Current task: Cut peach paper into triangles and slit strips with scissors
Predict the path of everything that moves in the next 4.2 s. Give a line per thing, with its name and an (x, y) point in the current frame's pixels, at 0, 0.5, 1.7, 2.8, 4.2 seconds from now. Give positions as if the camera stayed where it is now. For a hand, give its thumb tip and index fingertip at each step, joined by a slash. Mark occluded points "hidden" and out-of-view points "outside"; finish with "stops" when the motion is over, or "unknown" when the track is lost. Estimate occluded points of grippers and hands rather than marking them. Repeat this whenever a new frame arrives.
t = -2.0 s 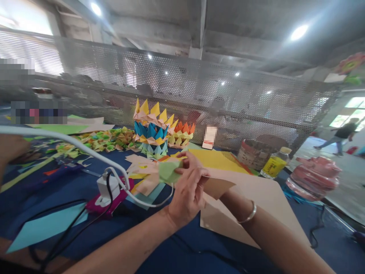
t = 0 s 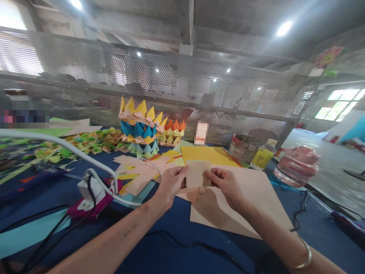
small peach paper square: (198, 174) (197, 172) (199, 170) (198, 171) (208, 158)
left hand: (194, 166)/(193, 174) (194, 167)/(194, 173) (194, 171)/(197, 172) (189, 170)/(195, 171) (196, 173)/(198, 180)
right hand: (206, 171)/(204, 176) (204, 172)/(205, 177) (206, 170)/(207, 176) (205, 171)/(207, 177) (212, 159)/(214, 166)

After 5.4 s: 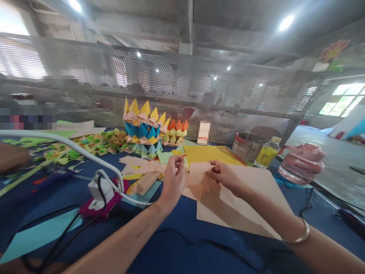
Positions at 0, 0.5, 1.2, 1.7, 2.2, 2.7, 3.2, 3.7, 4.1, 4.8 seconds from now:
small peach paper square: (200, 173) (202, 182) (201, 178) (204, 179) (206, 179) (206, 182) (215, 177) (212, 188) (204, 192) (212, 183)
stack of cut peach paper pieces: (191, 190) (191, 190) (192, 188) (196, 180) (198, 180) (198, 181) (187, 190) (184, 197) (190, 190) (185, 213)
left hand: (182, 161)/(184, 160) (188, 168)/(186, 168) (198, 184)/(196, 170) (202, 185)/(201, 174) (202, 185)/(202, 178) (200, 183)/(202, 182) (177, 178)/(183, 168) (174, 181)/(181, 176) (191, 178)/(194, 171) (183, 182)/(185, 175)
right hand: (206, 171)/(206, 164) (200, 193)/(205, 171) (203, 186)/(212, 166) (208, 186)/(213, 170) (210, 187)/(217, 165) (217, 178)/(210, 174) (224, 170)/(222, 171) (216, 177)/(215, 177) (209, 182)/(208, 181) (219, 176)/(216, 170)

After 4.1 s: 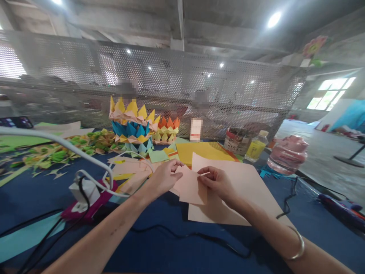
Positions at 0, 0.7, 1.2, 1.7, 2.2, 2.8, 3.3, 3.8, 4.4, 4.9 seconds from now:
large peach paper sheet: (237, 185) (237, 185) (225, 196) (216, 177) (197, 145) (200, 150) (212, 172) (219, 177) stops
small peach paper square: (194, 187) (203, 178) (208, 169) (214, 159) (240, 156) (255, 191) (224, 188) (194, 185) (193, 191) (191, 191)
stack of cut peach paper pieces: (177, 185) (171, 208) stops
red and yellow scissors: hidden hidden hidden hidden (241, 185) (238, 184) (262, 192) stops
left hand: (181, 174)/(184, 167) (173, 179)/(176, 172) (193, 174)/(190, 169) (191, 176)/(191, 171) (178, 163)/(174, 162) (180, 166)/(180, 162) (190, 176)/(190, 172) (189, 177)/(193, 175) (190, 182)/(194, 173) (189, 184)/(194, 174)
right hand: (199, 176)/(199, 176) (209, 170)/(207, 165) (216, 163)/(215, 158) (224, 154)/(225, 149) (239, 151)/(235, 149) (240, 178)/(239, 177) unknown

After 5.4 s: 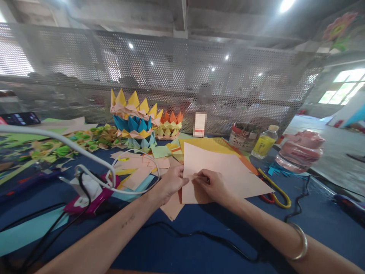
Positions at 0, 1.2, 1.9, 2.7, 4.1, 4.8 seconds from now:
large peach paper sheet: (224, 175) (222, 174) (223, 175) (214, 163) (214, 151) (217, 152)
small peach paper square: (194, 189) (194, 189) (194, 189) (192, 178) hidden hidden
left hand: (192, 181)/(198, 171) (193, 183)/(198, 172) (192, 184)/(198, 172) (190, 175)/(194, 163) (195, 170)/(196, 161) (198, 171)/(199, 162)
right hand: (196, 178)/(195, 179) (195, 179)/(195, 179) (201, 180)/(197, 174) (209, 163)/(208, 159) (195, 187)/(191, 180) (193, 184)/(187, 180)

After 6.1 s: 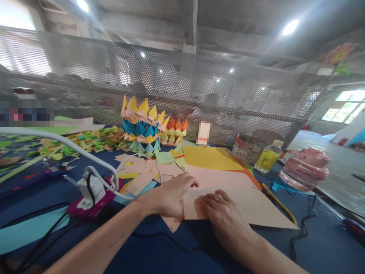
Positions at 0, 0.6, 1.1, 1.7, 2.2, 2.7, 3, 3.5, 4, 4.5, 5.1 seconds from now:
large peach paper sheet: (233, 195) (231, 193) (216, 185) (217, 181) (213, 184) stops
left hand: (180, 204)/(199, 190) (188, 203)/(197, 209) (188, 189)/(181, 195) (181, 183)/(178, 188) (176, 188)/(173, 187) (176, 190)/(173, 188) (177, 190)/(175, 189) (177, 190)/(180, 172) (179, 191)/(181, 173) (175, 182)/(177, 169) (187, 185)/(187, 169)
right hand: (211, 212)/(199, 205) (212, 206)/(198, 206) (246, 194)/(238, 191) (249, 182)/(261, 192) (242, 186)/(257, 191) (241, 187)/(251, 193) stops

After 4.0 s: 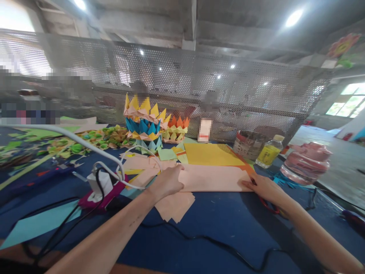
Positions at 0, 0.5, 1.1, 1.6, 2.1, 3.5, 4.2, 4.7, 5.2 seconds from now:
left hand: (182, 185)/(184, 169) (178, 177)/(180, 164) (189, 180)/(189, 164) (199, 194)/(207, 183) (194, 187)/(204, 186) (193, 186)/(196, 190) stops
right hand: (243, 180)/(251, 186) (243, 180)/(251, 186) (243, 180)/(251, 186) (242, 180)/(252, 187) (243, 180)/(251, 187) (235, 176)/(246, 170) (231, 170)/(237, 166) (227, 171)/(233, 167) (240, 174)/(237, 174)

